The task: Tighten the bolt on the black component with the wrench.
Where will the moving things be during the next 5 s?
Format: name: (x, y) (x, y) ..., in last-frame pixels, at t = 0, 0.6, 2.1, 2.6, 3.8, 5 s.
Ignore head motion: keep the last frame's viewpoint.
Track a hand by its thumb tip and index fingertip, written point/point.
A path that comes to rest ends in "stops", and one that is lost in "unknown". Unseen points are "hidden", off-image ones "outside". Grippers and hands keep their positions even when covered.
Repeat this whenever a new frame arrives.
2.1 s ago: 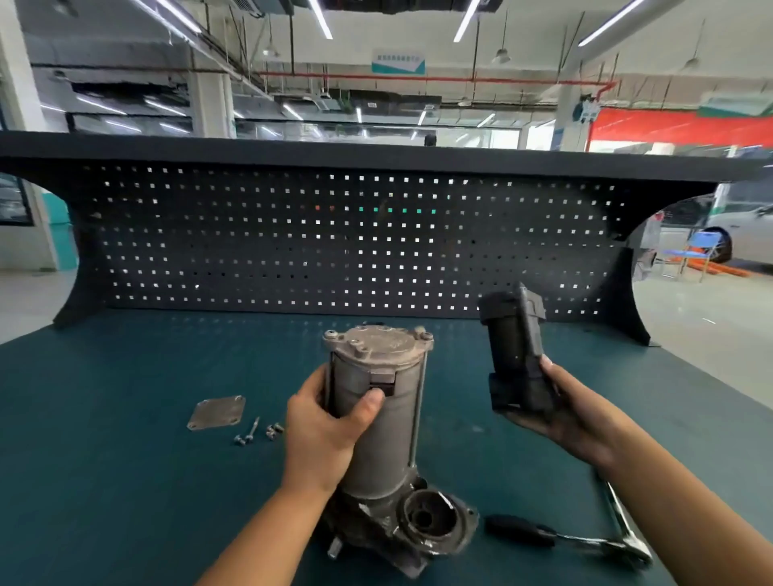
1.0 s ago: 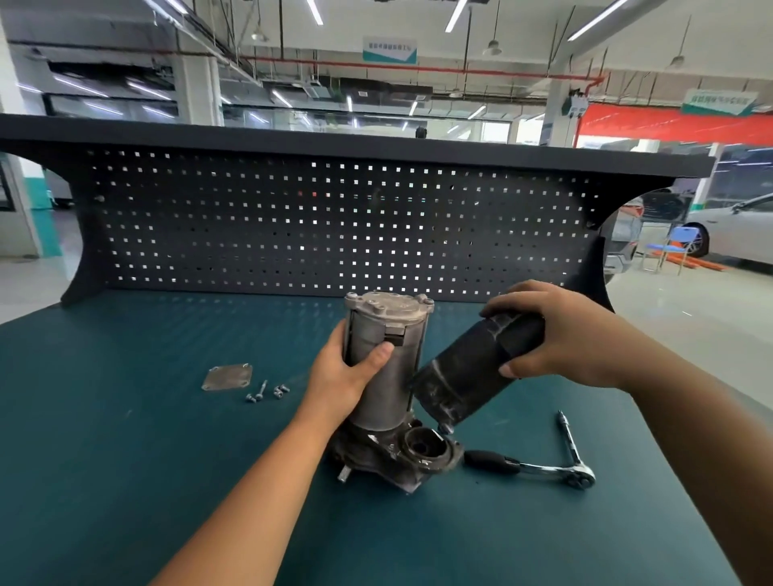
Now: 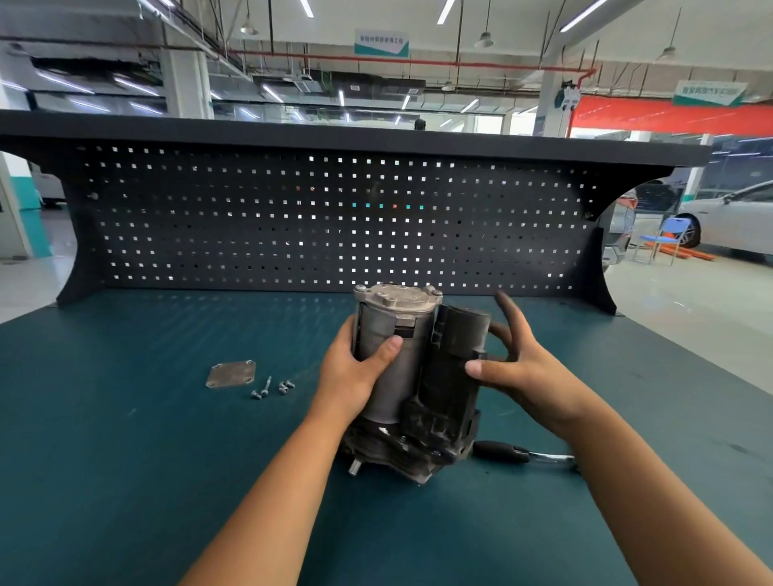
black plastic cylindrical housing: (451, 375) (462, 373) (455, 376) (451, 379) (360, 385) (321, 367)
grey metal compressor body: (390, 382) (391, 382) (388, 382) (386, 385) (384, 313) (370, 371)
left hand: (400, 341)/(388, 317) (400, 341)/(389, 318) (398, 340)/(387, 317) (397, 344)/(387, 320) (394, 404)/(365, 367) (356, 422)/(300, 362)
right hand: (455, 382)/(478, 293) (455, 393)/(450, 351) (424, 387)/(454, 384) (422, 409)/(439, 372) (367, 430)/(407, 313) (346, 358)/(326, 289)

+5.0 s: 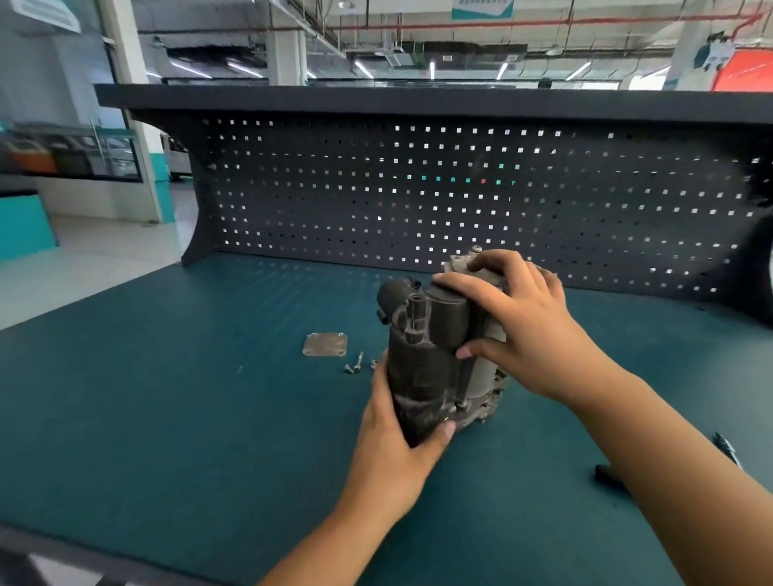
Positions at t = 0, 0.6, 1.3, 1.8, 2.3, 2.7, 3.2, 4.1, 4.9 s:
black plastic cylindrical housing: (425, 356) (421, 340) (430, 318) (426, 319) (430, 312) stops
grey metal compressor body: (481, 369) (468, 364) (478, 346) stops
long silver bolt: (359, 361) (359, 361) (381, 347) (404, 331) (409, 335) (411, 351) hidden hidden hidden
left hand: (460, 423)/(401, 348) (364, 417)/(399, 383) (349, 324)/(339, 329) (403, 307)/(409, 295) (408, 314)/(408, 317) (417, 344)/(418, 341) (415, 345)/(413, 347) (416, 337)/(409, 347) (420, 336)/(416, 337)
right hand: (453, 350)/(438, 270) (447, 335)/(436, 259) (453, 308)/(446, 237) (447, 308)/(443, 239) (447, 303)/(442, 234) (448, 303)/(443, 235) (446, 303)/(444, 235) (439, 266)/(443, 232) (437, 266)/(445, 237)

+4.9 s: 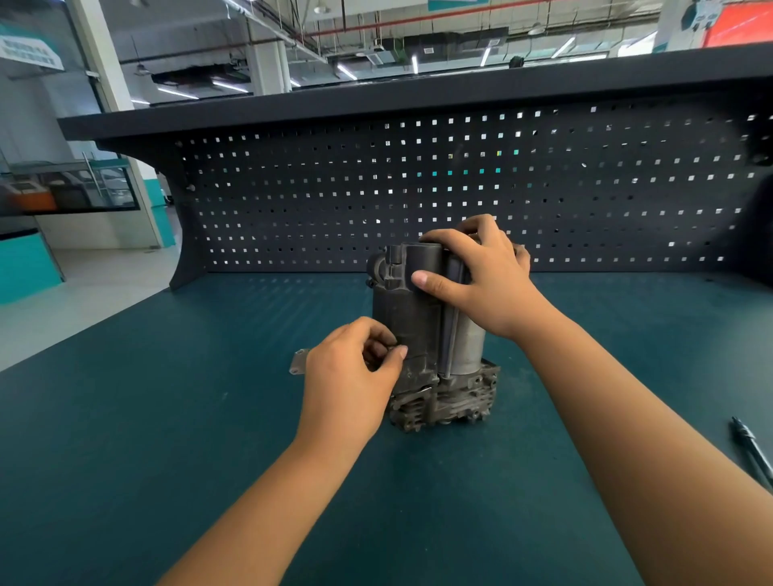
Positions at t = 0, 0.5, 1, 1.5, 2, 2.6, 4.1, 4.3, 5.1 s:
left hand: (402, 347)/(396, 350) (407, 344)/(398, 347) (399, 341)/(396, 344) (444, 407)/(381, 319) (427, 387)/(369, 325) (432, 383)/(372, 324) (426, 380)/(374, 318) (431, 383)/(375, 318) (405, 349)/(404, 344)

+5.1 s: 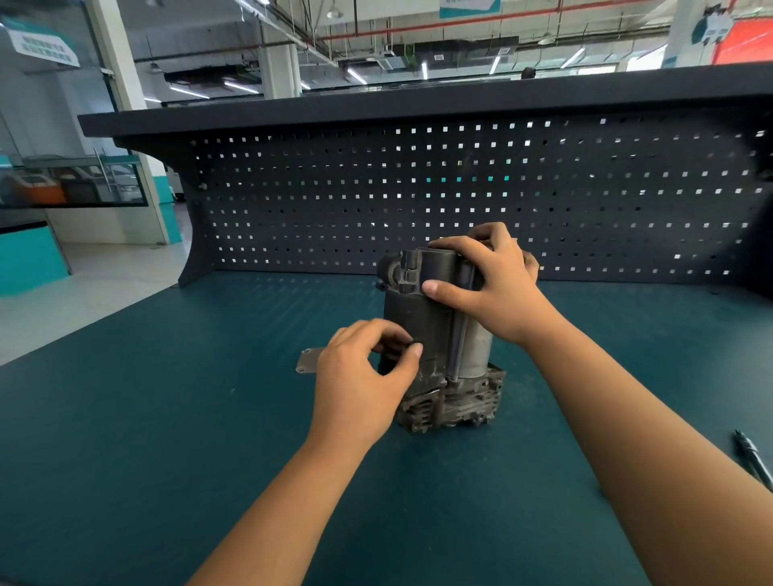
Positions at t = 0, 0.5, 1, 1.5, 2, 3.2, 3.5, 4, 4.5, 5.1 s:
grey metal compressor body: (472, 355) (473, 353) (474, 354) (473, 355) (473, 355) (475, 356) (477, 356) (467, 370) stops
long silver bolt: (413, 347) hidden hidden hidden hidden hidden hidden (388, 353) hidden hidden
left hand: (416, 349)/(416, 344) (416, 348)/(414, 337) (409, 349)/(416, 340) (414, 348)/(410, 350) (414, 354)/(404, 355) (409, 354)/(407, 354) (410, 352)/(406, 355) (391, 347)/(384, 353) (379, 338)/(379, 334) (385, 335)/(371, 324)

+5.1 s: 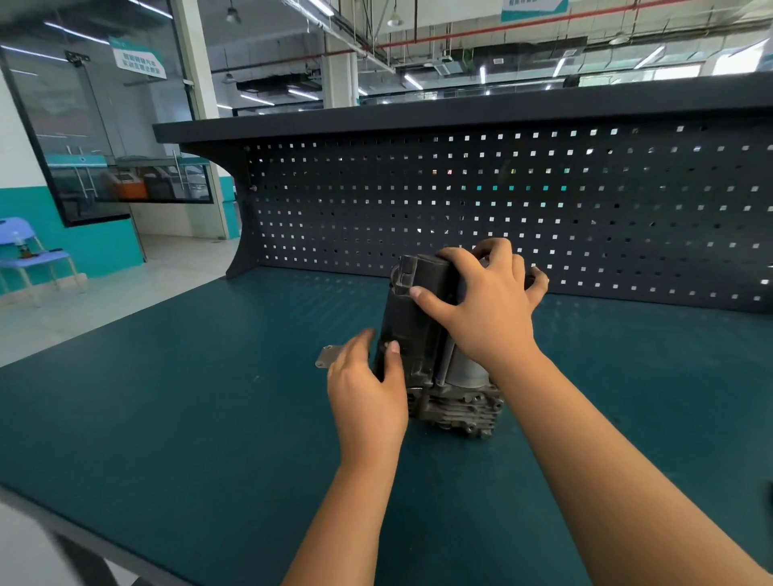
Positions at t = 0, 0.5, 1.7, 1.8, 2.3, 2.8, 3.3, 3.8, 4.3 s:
left hand: (386, 338)/(376, 327) (391, 341)/(382, 326) (398, 337)/(384, 343) (391, 339)/(383, 338) (387, 343)/(390, 348) (397, 342)/(394, 353) (401, 343)/(392, 351) (405, 348)/(384, 351) (395, 355)/(389, 354)
right hand: (414, 284)/(439, 253) (415, 284)/(440, 252) (413, 284)/(439, 252) (415, 283)/(442, 251) (415, 284)/(440, 252) (418, 280)/(439, 252) (435, 264)/(442, 254) stops

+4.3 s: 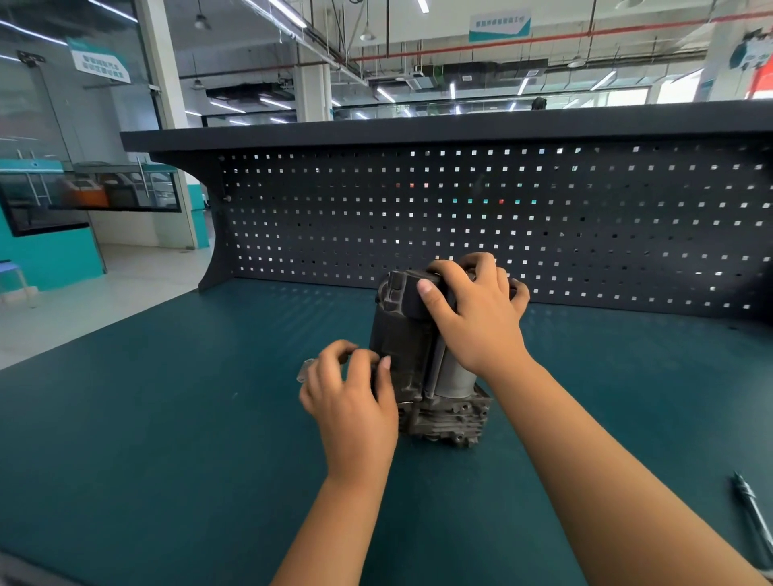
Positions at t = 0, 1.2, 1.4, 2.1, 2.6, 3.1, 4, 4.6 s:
black plastic cylindrical housing: (405, 338) (429, 358) (423, 365) (415, 362) (417, 358) (410, 354) stops
grey metal compressor body: (454, 384) (475, 371) (471, 376) (462, 371) stops
ratchet wrench with extension: (754, 511) (754, 511) (670, 549) (620, 281) (507, 254) (492, 249) (463, 242) (465, 240)
left hand: (381, 368)/(375, 368) (485, 277)/(493, 277) (480, 285)/(489, 278) (479, 283)/(479, 300) (475, 268)/(485, 293) (483, 273)/(487, 289) (474, 273)/(484, 278) (472, 274)/(485, 276)
right hand: (422, 277)/(426, 268) (544, 378)/(553, 340) (662, 571)/(637, 527) (679, 186)/(671, 203) (610, 219)/(620, 247) (591, 235)/(597, 257) (574, 209)/(571, 235) (577, 203)/(573, 228)

